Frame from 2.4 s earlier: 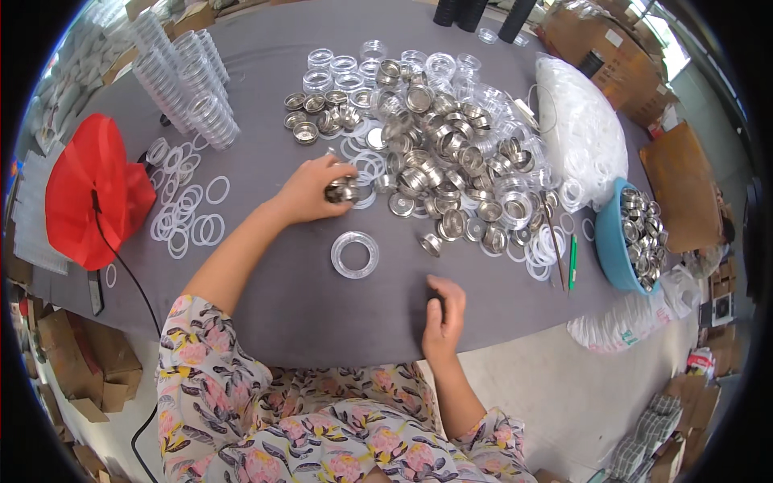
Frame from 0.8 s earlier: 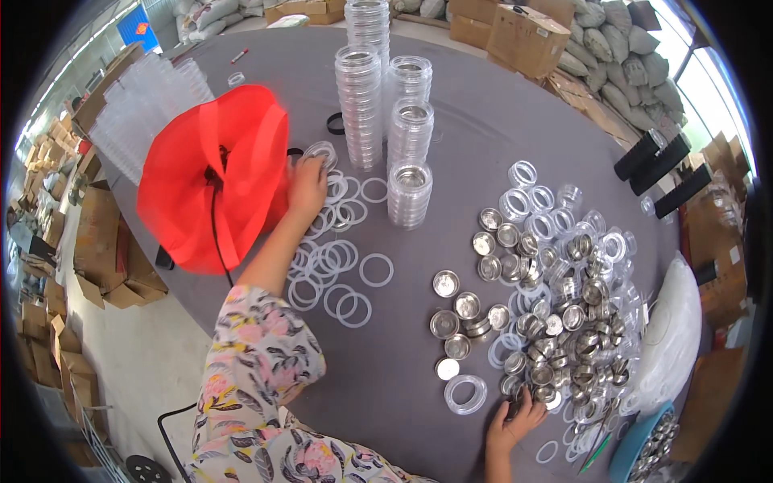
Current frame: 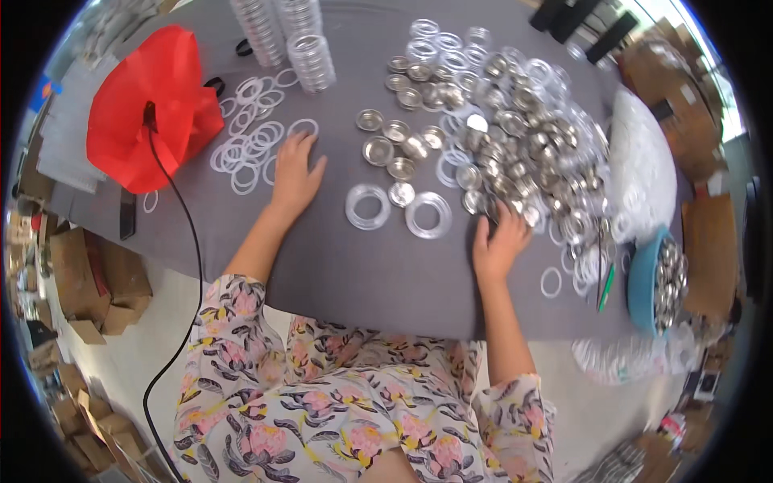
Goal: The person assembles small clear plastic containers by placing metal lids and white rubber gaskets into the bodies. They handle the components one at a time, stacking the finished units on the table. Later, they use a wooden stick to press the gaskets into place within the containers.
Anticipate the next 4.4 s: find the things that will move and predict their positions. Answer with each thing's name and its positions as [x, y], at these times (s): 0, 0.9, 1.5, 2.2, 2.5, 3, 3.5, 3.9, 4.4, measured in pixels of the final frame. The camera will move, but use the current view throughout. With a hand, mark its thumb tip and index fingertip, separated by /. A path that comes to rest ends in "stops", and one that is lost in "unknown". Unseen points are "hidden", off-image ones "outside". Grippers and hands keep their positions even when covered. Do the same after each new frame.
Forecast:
clear plastic ring container: [428, 215] [428, 215] [428, 215] [428, 215] [428, 215] [425, 209] [397, 170] stops
handful of metal lids: [493, 206] [490, 236] [490, 239] [494, 245] [492, 244] [486, 241] [488, 226] [445, 171] [435, 180]
left hand: [330, 171]/[326, 147] [357, 227]/[365, 214] [363, 229]/[367, 220] [291, 44]/[293, 40] [287, 46]/[292, 38] [416, 260]/[439, 241] [487, 255]/[510, 234] [462, 223]/[482, 193] [528, 249]/[561, 201]
right hand: [480, 221]/[500, 201] [461, 240]/[484, 220] [461, 246]/[480, 225] [465, 252]/[481, 237] [463, 251]/[479, 235] [461, 250]/[473, 234] [512, 262]/[526, 248] [555, 221]/[579, 214] [559, 208]/[578, 198]

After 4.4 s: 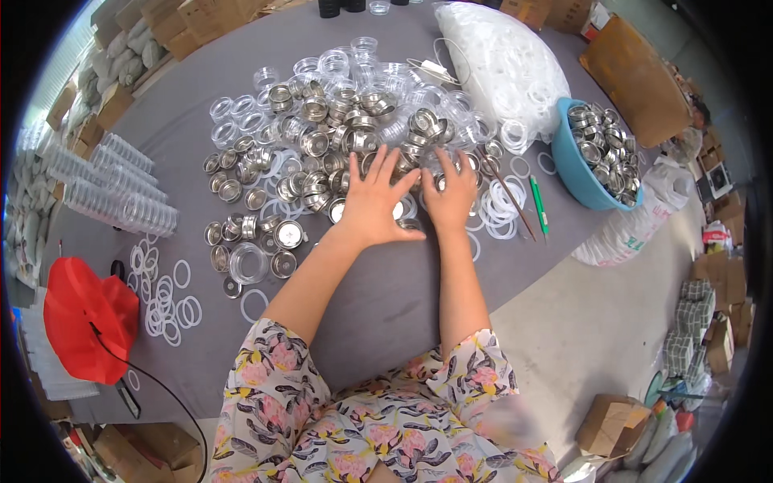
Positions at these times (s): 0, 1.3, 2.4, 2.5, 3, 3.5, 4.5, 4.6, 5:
clear plastic ring container: [444, 173] [408, 221] [339, 336] [306, 344] [297, 306] [282, 324] [282, 324] [282, 324] [286, 318]
clear plastic ring container: hidden [406, 230] [347, 340] [334, 348] [331, 302] stops
left hand: [416, 237]/[415, 169] [400, 219]/[410, 187] [371, 355]/[338, 313] [334, 346]/[289, 324] [303, 329]/[299, 314] [305, 349]/[280, 322] [302, 349]/[291, 331] [302, 351]/[289, 332] [351, 330]/[346, 300]
right hand: [426, 173]/[438, 149] [392, 243]/[425, 206] [365, 331]/[352, 297] [359, 344]/[358, 300] [345, 323]/[338, 290] [390, 151]/[403, 103] [387, 144]/[391, 114] [386, 145]/[393, 112] [386, 158]/[391, 109]

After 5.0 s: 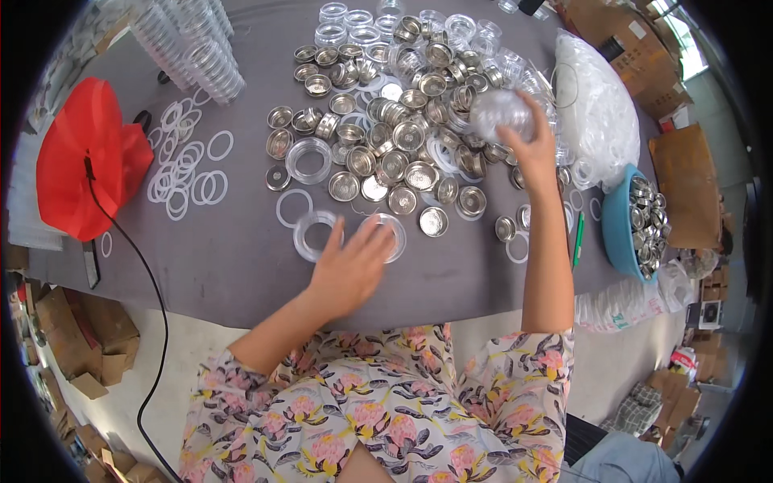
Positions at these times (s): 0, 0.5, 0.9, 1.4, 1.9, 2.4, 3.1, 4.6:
clear plastic ring container: [319, 235] [305, 213] stops
clear plastic ring container: [382, 238] [355, 212] stops
clear plastic ring container: [513, 118] [464, 243] [457, 240] [447, 226] stops
clear plastic ring container: [501, 116] [446, 264] [397, 270] [384, 280] [381, 268] stops
clear plastic ring container: [493, 115] [434, 271] [386, 277] [374, 285] [339, 282] [431, 290] [427, 274] [427, 274]
clear plastic ring container: [484, 115] [424, 274] [377, 280] [370, 285] [337, 287] [290, 280] [304, 272] [304, 272]
bunch of white rubber gaskets: [553, 218] [553, 218] [553, 218] [553, 218] [553, 218] [553, 218] [552, 211] [406, 262]
left hand: [376, 275]/[389, 242] [431, 293]/[422, 232] [391, 284]/[371, 235] [389, 290]/[365, 241] [362, 290]/[322, 237] [312, 292]/[301, 264] [304, 277]/[278, 238] [372, 267]/[367, 253]
right hand: [495, 129]/[515, 92] [453, 282]/[471, 223] [447, 255]/[467, 221] [373, 293]/[389, 245] [335, 304]/[340, 255] [423, 297]/[446, 261] [538, 227]/[555, 205] [420, 254]/[411, 241]

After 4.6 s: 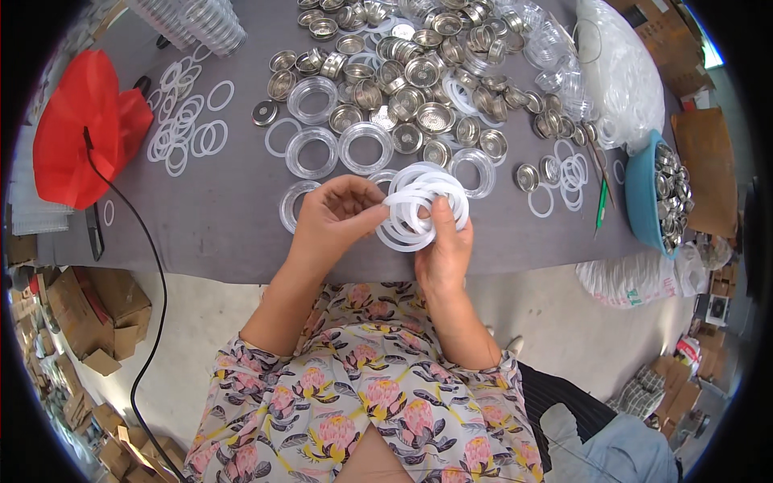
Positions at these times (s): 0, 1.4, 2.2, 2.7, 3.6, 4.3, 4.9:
bunch of white rubber gaskets: [424, 206] [407, 204] [403, 204] [437, 202] [447, 202] [444, 213] [512, 218]
white rubber gasket: hidden [315, 137] [365, 149] stops
white rubber gasket: hidden hidden hidden hidden [390, 183] [387, 203] [387, 203]
white rubber gasket: hidden hidden hidden hidden hidden [428, 197] [438, 213]
left hand: [385, 211]/[381, 196] [300, 158]/[299, 146] [370, 202]/[368, 192] [351, 169]/[361, 157] [371, 185]/[375, 177] [401, 192]/[404, 177] [416, 235]/[433, 226]
right hand: [439, 196]/[429, 183] [420, 199]/[413, 196] [424, 198]/[412, 192] [452, 195]/[439, 198] [467, 199]/[447, 200] [459, 202]/[450, 197] [528, 211]/[514, 209]

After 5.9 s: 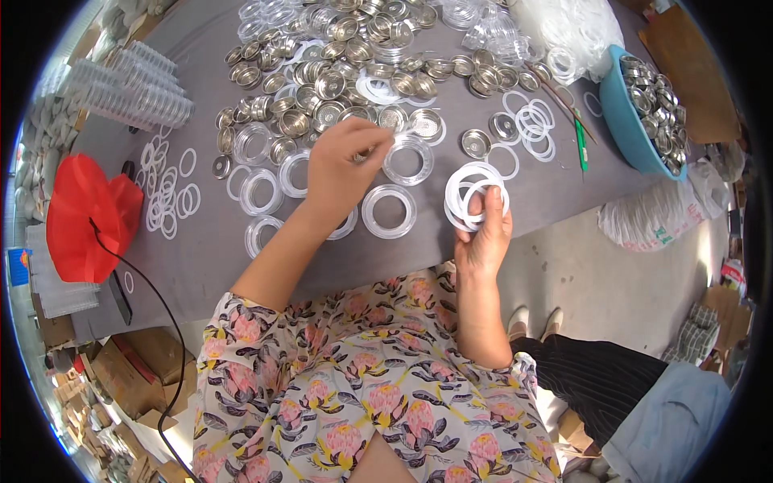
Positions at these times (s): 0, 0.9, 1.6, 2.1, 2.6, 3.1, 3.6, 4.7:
clear plastic ring container: [262, 237] [262, 237] [262, 237] [262, 237] [263, 241] [272, 262] [275, 257] [243, 270]
bunch of white rubber gaskets: [475, 196] [361, 206] [452, 165] [450, 156] stops
brown wooden stick: [564, 105] [564, 105] [564, 105] [563, 103] [577, 186] [304, 268] [273, 241] [246, 212]
left hand: [388, 150]/[391, 144] [312, 187]/[308, 170] [239, 144]/[236, 139] [253, 156]/[250, 143] [290, 258]/[264, 226] [308, 270]/[261, 235] [309, 268]/[282, 257] [300, 276]/[242, 239]
right hand: [497, 185]/[482, 188] [372, 200]/[362, 196] [453, 172]/[477, 146] [571, 113]/[571, 108] [578, 183]/[565, 154] [309, 256]/[321, 258] [266, 182]/[299, 240] [237, 207]/[286, 238]

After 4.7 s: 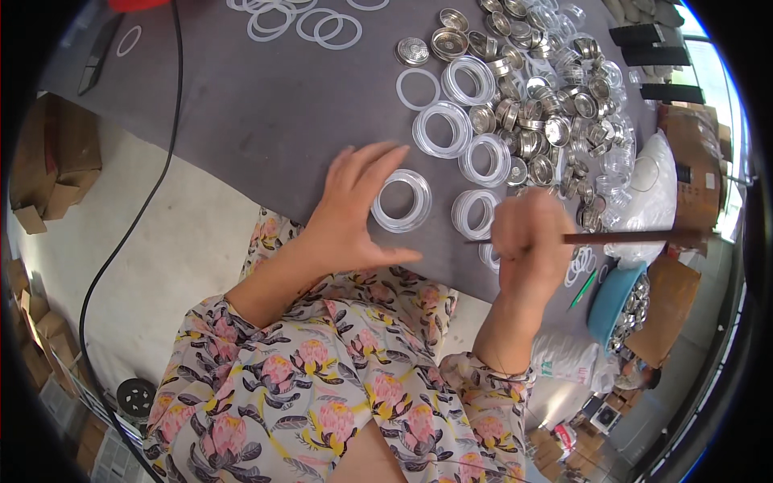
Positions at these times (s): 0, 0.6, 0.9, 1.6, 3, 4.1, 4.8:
clear plastic ring container: [442, 129] [442, 129] [442, 129] [442, 129] [432, 221] [422, 225] [424, 223]
brown wooden stick: [580, 238] [510, 282] [533, 257] [519, 240] [565, 307] [547, 264] [572, 286]
left hand: [413, 238]/[402, 154] [381, 194]/[405, 186] [405, 236]/[401, 165] [407, 237]/[407, 171] [415, 258]/[442, 217] [423, 259]/[435, 189] [423, 258]/[433, 183]
right hand: [536, 189]/[513, 241] [496, 239]/[479, 204] [554, 213]/[494, 251] [505, 191]/[465, 243] [591, 269]/[532, 300] [533, 213]/[484, 254] [526, 209]/[479, 248]

